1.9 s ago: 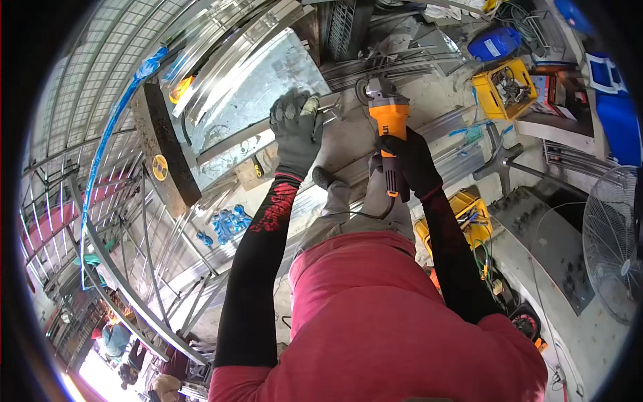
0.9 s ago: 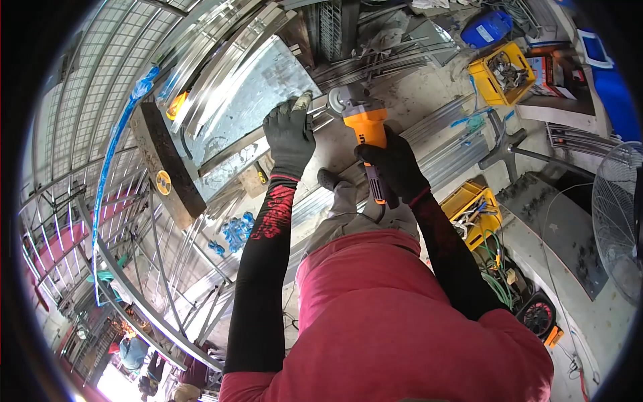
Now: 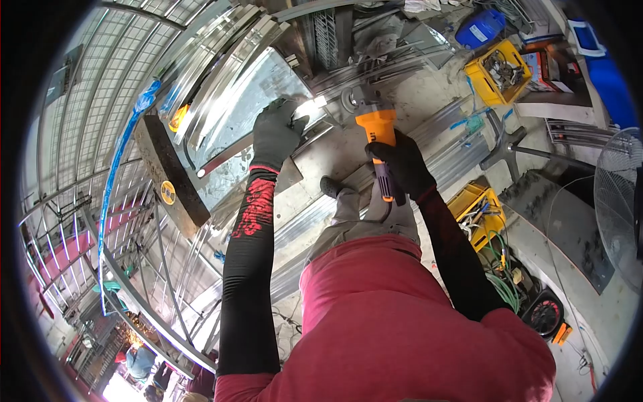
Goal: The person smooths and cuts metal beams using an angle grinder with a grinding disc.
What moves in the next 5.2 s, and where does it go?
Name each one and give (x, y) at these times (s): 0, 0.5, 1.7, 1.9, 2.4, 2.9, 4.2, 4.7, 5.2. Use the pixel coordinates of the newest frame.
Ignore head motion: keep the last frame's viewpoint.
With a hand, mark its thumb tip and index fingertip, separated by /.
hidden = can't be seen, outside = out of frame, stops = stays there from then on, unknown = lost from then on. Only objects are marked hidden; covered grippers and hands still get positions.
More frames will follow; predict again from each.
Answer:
orange angle grinder: (378, 133) (361, 125) (328, 135) (275, 155) (222, 176) (186, 181) (214, 256) (208, 212) (221, 161)
curved square steel tube: (251, 139) (251, 140) (227, 158) (227, 158) (227, 158) (227, 158) outside (270, 12) (248, 15)
left hand: (304, 120)/(298, 106) (303, 122)/(298, 107) (341, 206)/(344, 189) (309, 216)/(314, 191) (280, 212)/(284, 201) (249, 199)/(254, 187) (243, 252)/(242, 248) (238, 225)/(232, 224) (229, 183)/(211, 174)
right hand: (371, 148)/(373, 144) (356, 143)/(357, 137) (318, 156)/(311, 147) (273, 189)/(268, 178) (225, 210)/(220, 201) (202, 197)/(195, 185) (215, 17)/(205, 3) outside outside

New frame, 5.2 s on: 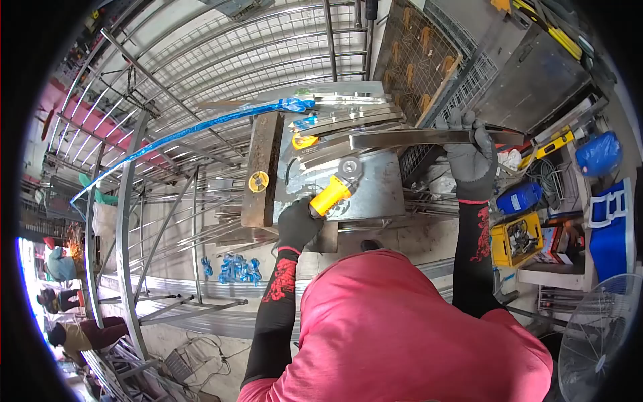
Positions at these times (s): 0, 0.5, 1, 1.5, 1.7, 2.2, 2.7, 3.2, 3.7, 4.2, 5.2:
curved square steel tube: (434, 137) (422, 139) (367, 166) (352, 170) (348, 172) (346, 179) (350, 177) (349, 181) (342, 182) (344, 181) (340, 188)
left hand: (320, 215)/(311, 199) (320, 209)/(314, 187) (309, 166)/(321, 167) (321, 186)/(319, 175) (312, 184)/(316, 183) (271, 190)/(296, 181) (294, 192)/(300, 186) (284, 189)/(296, 189) (289, 186)/(293, 191) (290, 201)/(295, 200) (331, 189)/(321, 191)
right hand: (484, 132)/(480, 123) (463, 132)/(452, 121) (421, 145)/(401, 143) (401, 155)/(375, 163) (400, 157)/(378, 159) (409, 170)/(391, 180) (400, 185)/(398, 175) (402, 178)/(389, 180) (405, 175)/(387, 178) (412, 178)/(397, 179) (385, 201)/(384, 177)

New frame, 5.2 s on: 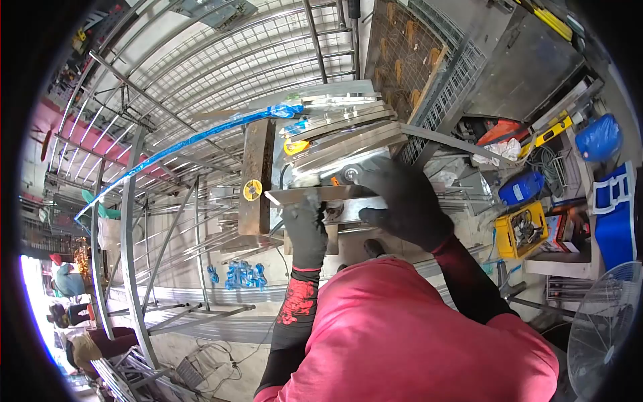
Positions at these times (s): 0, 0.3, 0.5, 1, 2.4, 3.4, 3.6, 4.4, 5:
curved square steel tube: (327, 194) (389, 118) (434, 77) (422, 69) (407, 83) (388, 117) (387, 117) (417, 91) (419, 92)
left hand: (317, 195)/(309, 197) (365, 150)/(359, 122) (393, 146)/(380, 123) (401, 159)/(400, 155) (400, 172)/(384, 172) (393, 175)/(379, 170) (392, 177)/(380, 170) (414, 198)/(406, 192) (414, 204)/(407, 201)
right hand: (369, 205)/(366, 180) (387, 145)/(395, 139) (423, 92)/(428, 83) (428, 59)/(428, 47) (433, 7)/(407, 1) (416, 87)/(375, 44) (422, 89)/(376, 44) (449, 7)/outside (441, 1)/outside

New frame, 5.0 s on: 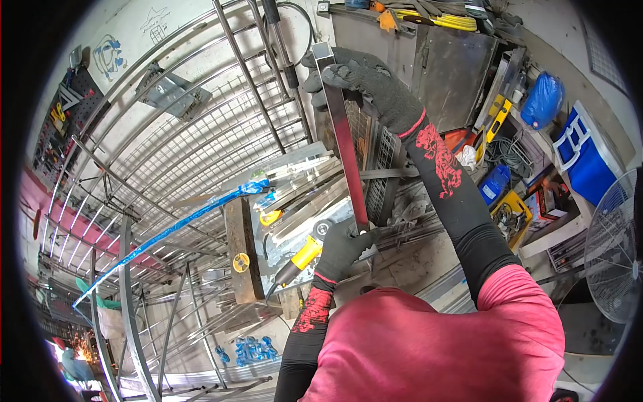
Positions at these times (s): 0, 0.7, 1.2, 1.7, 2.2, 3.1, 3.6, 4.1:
curved square steel tube: (345, 143) (345, 143) (343, 142) (325, 145) (300, 159) (279, 75) hidden hidden
left hand: (376, 234)/(371, 234) (376, 238)/(372, 236) (372, 227)/(360, 225) (325, 264)/(323, 256) (305, 386)/(308, 386) (326, 388)/(331, 392) unknown
right hand: (332, 70)/(312, 71) (333, 72)/(312, 73) (329, 141)/(325, 119) (344, 156)/(341, 145) (299, 162)/(295, 158) (278, 92)/(283, 85) unknown

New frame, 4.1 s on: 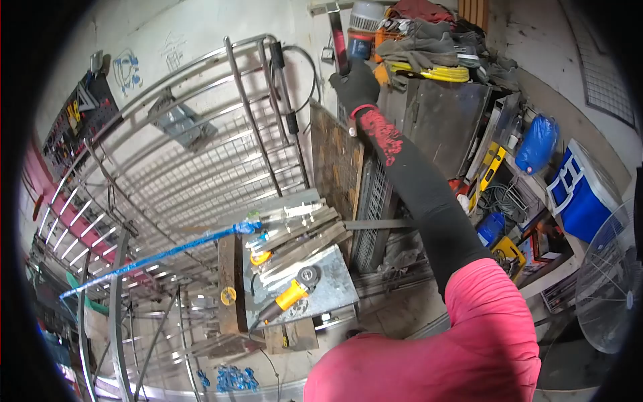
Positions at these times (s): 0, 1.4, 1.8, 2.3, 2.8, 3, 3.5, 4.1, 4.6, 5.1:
curved square steel tube: hidden (315, 251) (323, 188) (316, 158) (317, 156) (316, 156) (314, 166) (324, 256) (302, 272) (305, 270)

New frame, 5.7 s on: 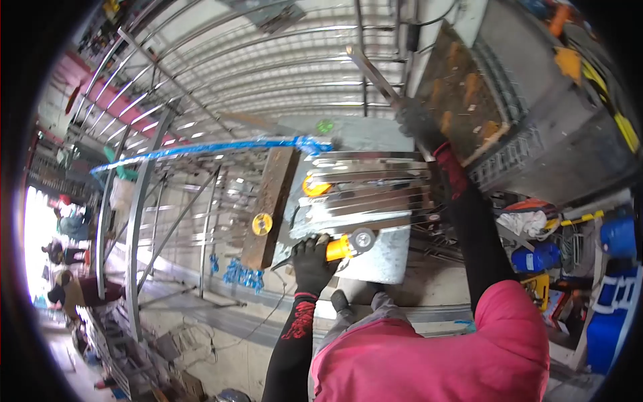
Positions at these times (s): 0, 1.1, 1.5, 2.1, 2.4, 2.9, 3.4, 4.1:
curved square steel tube: (392, 95) (443, 96) (443, 95) (422, 149) (382, 217) (380, 222) (370, 227) (368, 228)
left hand: (339, 258)/(328, 237) (337, 262)/(327, 241) (337, 261)/(326, 241) (332, 262)/(329, 241) (333, 272)/(332, 250) stops
right hand: (400, 115)/(396, 116) (420, 124)/(412, 117) (418, 121)/(412, 117) (415, 179)/(413, 175) (407, 236)/(407, 222) (391, 231)/(387, 220) (386, 229)/(382, 221) (380, 266)/(385, 254)

